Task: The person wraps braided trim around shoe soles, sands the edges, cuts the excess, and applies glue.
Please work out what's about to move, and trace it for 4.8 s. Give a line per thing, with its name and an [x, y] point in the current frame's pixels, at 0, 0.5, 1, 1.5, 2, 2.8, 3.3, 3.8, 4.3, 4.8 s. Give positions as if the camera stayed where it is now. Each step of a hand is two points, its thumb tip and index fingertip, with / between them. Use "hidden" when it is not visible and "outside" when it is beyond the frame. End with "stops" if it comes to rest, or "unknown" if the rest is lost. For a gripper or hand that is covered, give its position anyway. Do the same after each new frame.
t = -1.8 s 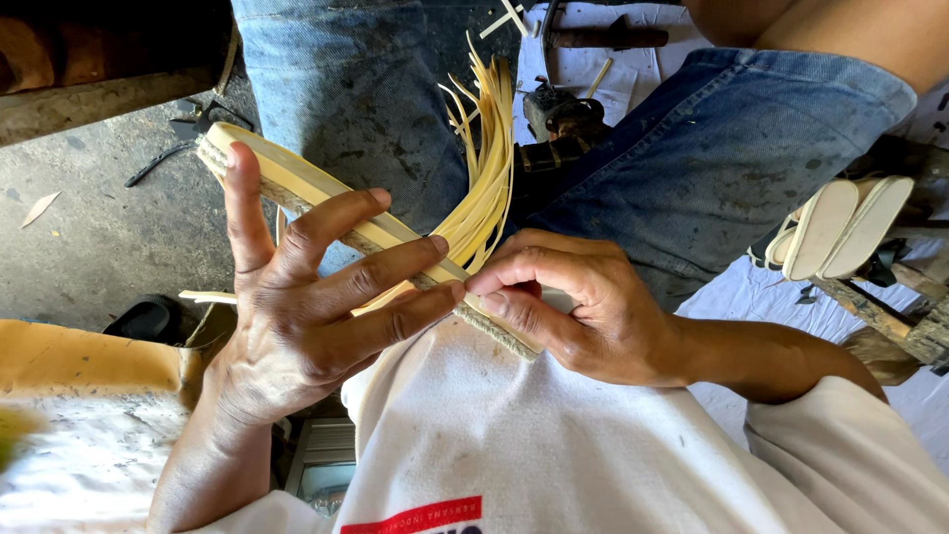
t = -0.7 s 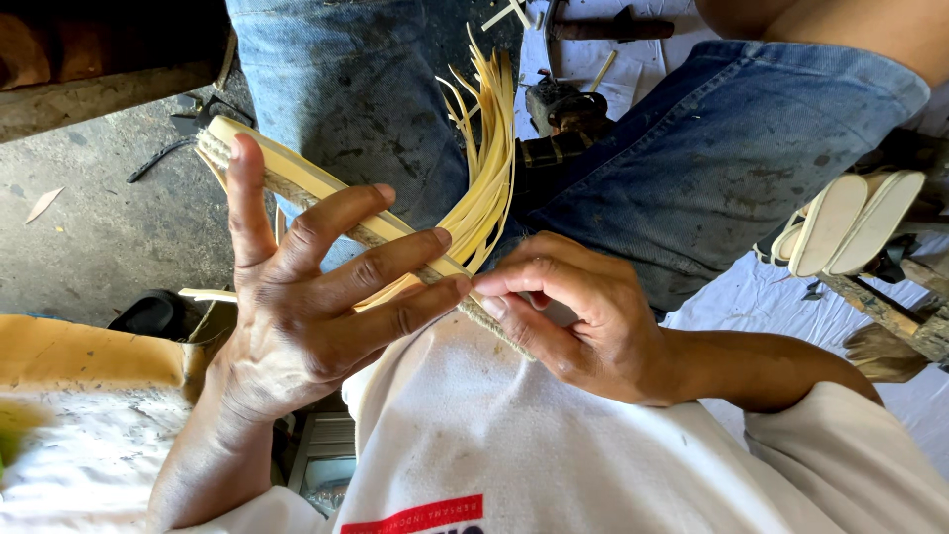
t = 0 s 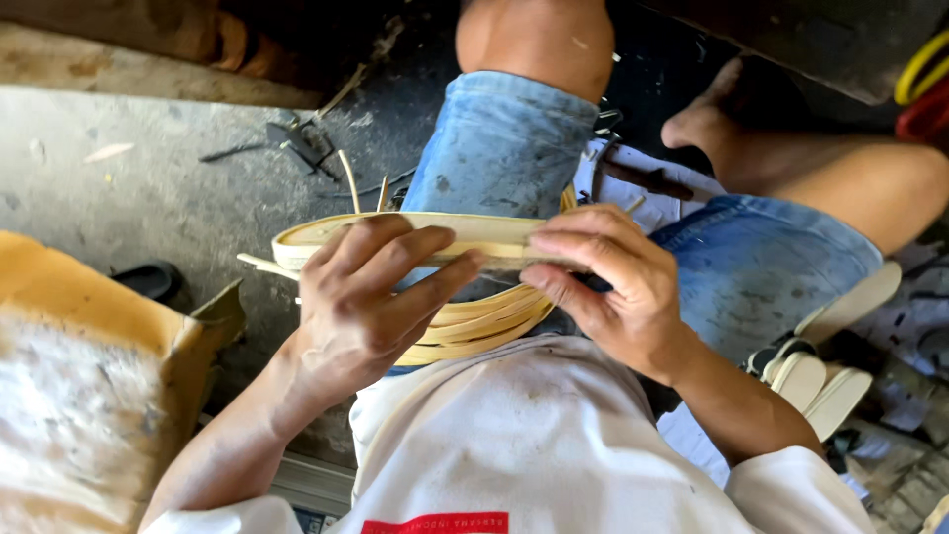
cream shoe sole with braided trim: [452, 240] [425, 234] [421, 230] [388, 245] [410, 229] [433, 256] [424, 257] [427, 251] [428, 245] [416, 240]
left hand: [456, 267]/[477, 256] [459, 249]/[476, 244] [463, 253]/[482, 240] [441, 258]/[449, 248] [467, 245]/[475, 228] [460, 270]/[439, 240] [456, 267]/[463, 244] [459, 262]/[498, 240] [469, 264]/[505, 240] [475, 259]/[467, 241]
right hand: [529, 273]/[534, 240] [516, 245]/[516, 217] [532, 252]/[501, 236] [491, 244]/[473, 231] [499, 221]/[484, 191] [493, 261]/[490, 219] [502, 255]/[497, 216] [520, 241]/[514, 198] [516, 251]/[531, 202] [525, 257]/[506, 254]

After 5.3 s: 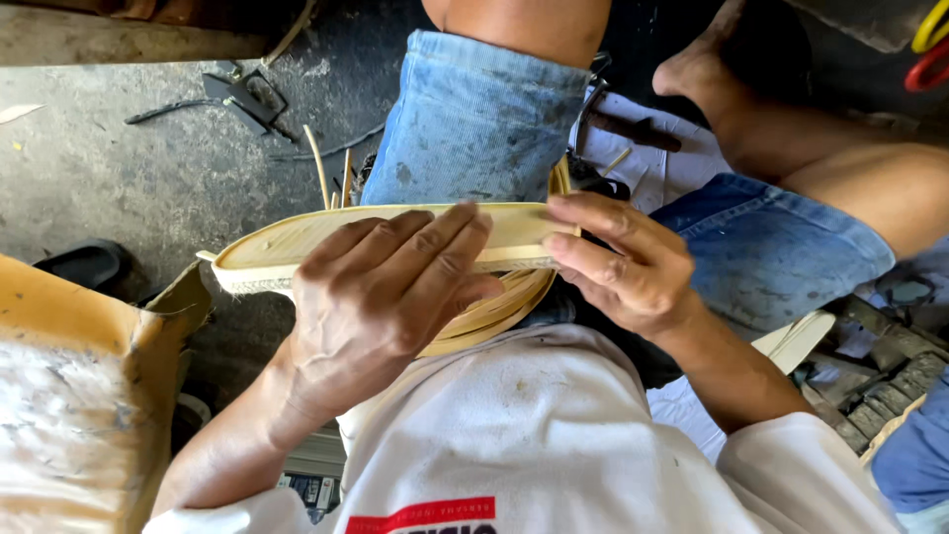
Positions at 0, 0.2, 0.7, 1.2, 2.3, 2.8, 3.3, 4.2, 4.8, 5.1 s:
cream shoe sole with braided trim: [400, 240] [406, 254] [673, 319] [763, 401] [583, 311] [579, 323] [621, 318] [775, 375] [915, 470] [784, 347]
left hand: [499, 280]/[482, 231] [531, 279]/[509, 214] [743, 419]/[752, 336] [747, 428]/[764, 345] [563, 310]/[579, 277] [525, 330]/[552, 329] [593, 335]/[604, 327] [769, 457]/[807, 377] outside/[899, 439] [762, 376]/[800, 325]
right hand: [558, 268]/[555, 246] [540, 258]/[535, 248] [827, 412]/[833, 361] [771, 455]/[807, 385] [625, 359]/[635, 342] [617, 378]/[625, 358] [655, 369]/[649, 351] [785, 447]/[804, 432] [922, 510]/outside [768, 353]/[808, 344]

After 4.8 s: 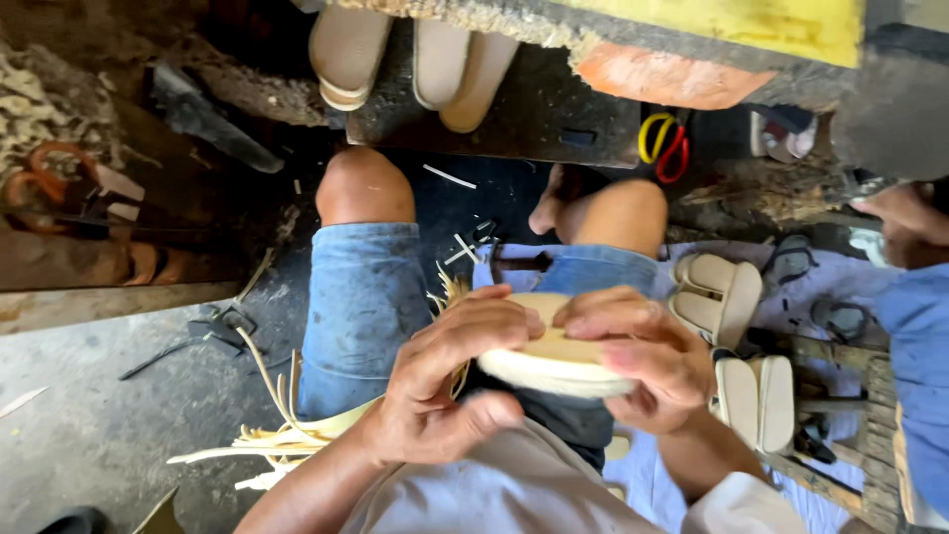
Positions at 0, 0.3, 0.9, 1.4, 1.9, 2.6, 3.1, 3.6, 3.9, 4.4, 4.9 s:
cream shoe sole with braided trim: [552, 353] [525, 334] [488, 355] [474, 364] [485, 368] [478, 370] [473, 371] [473, 369] [475, 369] [480, 370] [468, 369]
left hand: [511, 406]/[524, 336] [512, 351]/[518, 313] [439, 376]/[441, 344] [396, 379]/[419, 360] [488, 369]/[492, 355] [515, 374]/[532, 362] [520, 368]/[531, 361] [519, 370]/[534, 359] [520, 370]/[535, 360] [496, 376]/[467, 337] [534, 366]/[538, 349]
right hand: [595, 384]/[597, 348] [533, 343]/[530, 323] [506, 365]/[469, 357] [532, 374]/[524, 357] [543, 371]/[545, 341] [542, 369]/[537, 348] [540, 370]/[533, 347] [552, 378]/[556, 369] [550, 373]/[539, 367] [546, 381]/[549, 365] [539, 377]/[540, 357]

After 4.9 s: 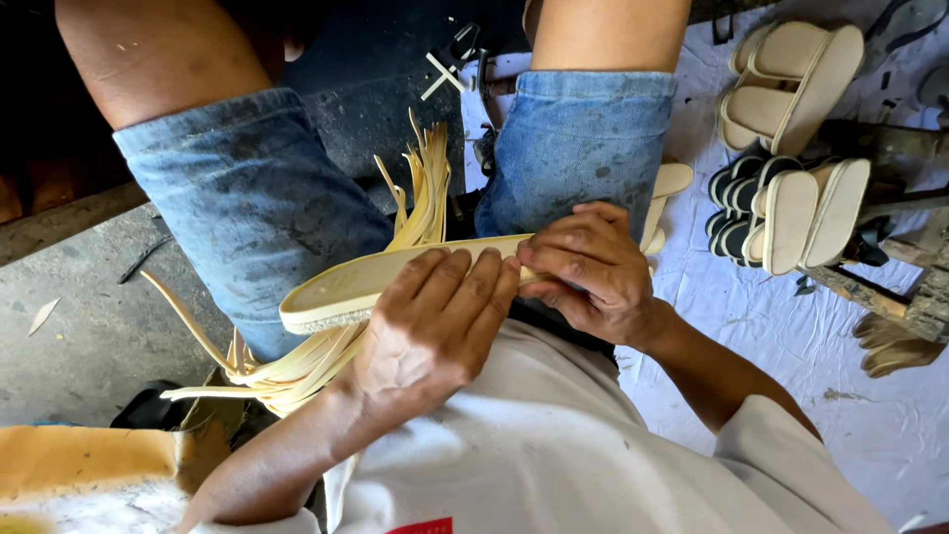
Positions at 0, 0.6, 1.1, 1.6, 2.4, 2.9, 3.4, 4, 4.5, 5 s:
cream shoe sole with braided trim: [437, 274] [466, 279] [454, 272] [374, 247] [724, 236] [630, 251] [623, 248] hidden hidden hidden
bundle of pale yellow strips: [334, 349] [334, 349] [334, 349] [334, 349] [334, 349] [334, 349] [334, 349] [334, 349] [257, 499] [109, 479]
left hand: [506, 293]/[512, 265] [449, 313]/[427, 273] [444, 296]/[426, 252] [72, 355]/[127, 190] unknown
right hand: [522, 293]/[523, 262] [550, 284]/[538, 267] [521, 280]/[515, 265] [560, 260]/[560, 211] [743, 291]/[737, 282] [605, 273]/[615, 273] [561, 293]/[553, 297] [708, 203]/[704, 190] [291, 404]/[263, 386] [235, 355]/[204, 340]

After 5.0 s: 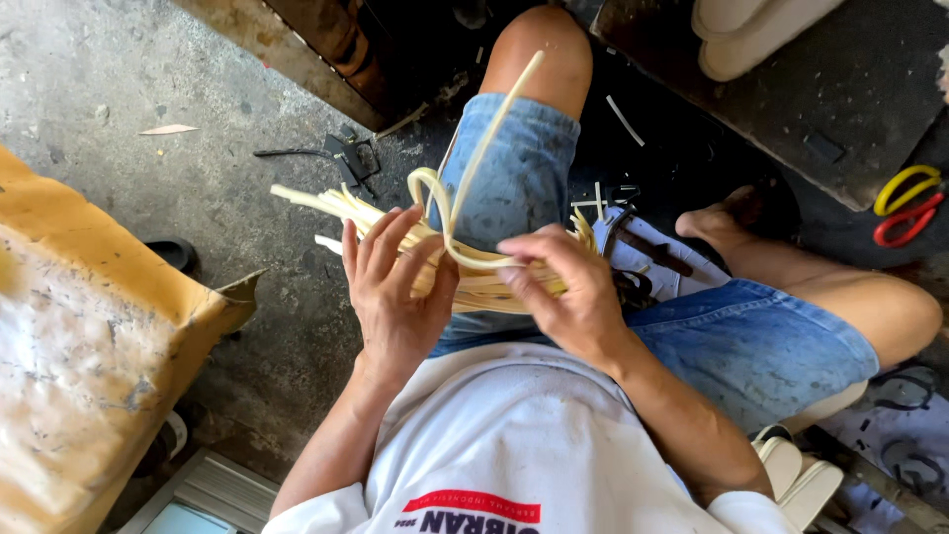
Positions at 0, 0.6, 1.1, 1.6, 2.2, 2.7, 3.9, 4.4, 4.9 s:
bundle of pale yellow strips: [472, 282] [497, 252] [516, 241] [506, 241] [517, 241] [623, 230] [790, 228] [709, 232] [699, 233]
left hand: [459, 253]/[443, 235] [487, 232]/[480, 235] [462, 221]/[401, 185] [547, 254]/[542, 248] [552, 262]/[530, 243] [611, 223]/[605, 211] [795, 206]/[791, 195] [676, 219]/[680, 201] [653, 226]/[671, 198]
right hand: [504, 270]/[500, 246] [535, 211]/[533, 197] [686, 193]/[671, 186] [597, 164]/[602, 131] [591, 239]/[591, 225] [691, 208]/[716, 203] [784, 225]/[774, 181] [729, 218]/[736, 187] [650, 212]/[673, 183]

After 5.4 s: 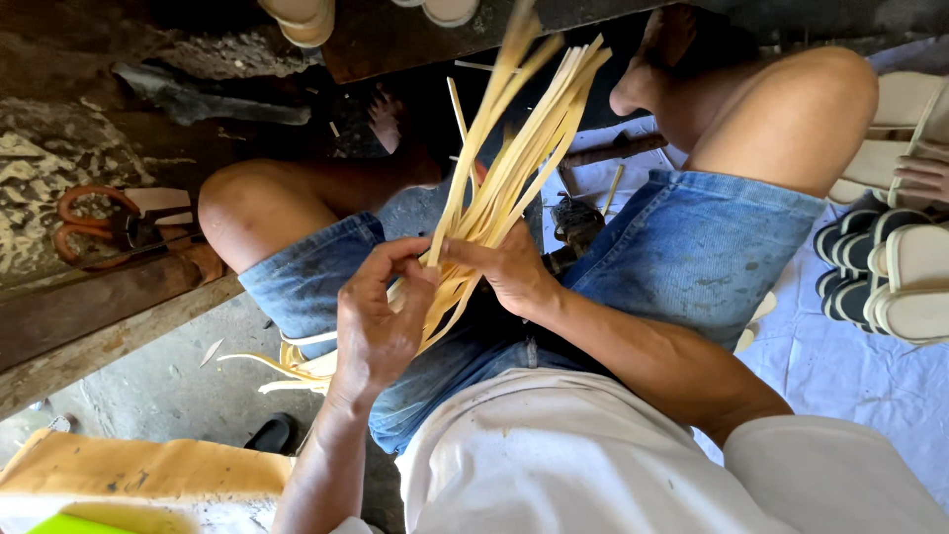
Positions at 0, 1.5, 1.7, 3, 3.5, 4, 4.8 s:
bundle of pale yellow strips: [477, 237] [418, 281] [413, 301] [401, 292] stops
single pale yellow strip: hidden hidden hidden [410, 208] [403, 208] [432, 213] [449, 188]
right hand: [425, 248]/[440, 200] [439, 230]/[448, 226] [410, 286]/[412, 280] [779, 163]/[770, 177] [835, 166]/[829, 173] [868, 138]/[865, 128] [768, 204]/[760, 197]

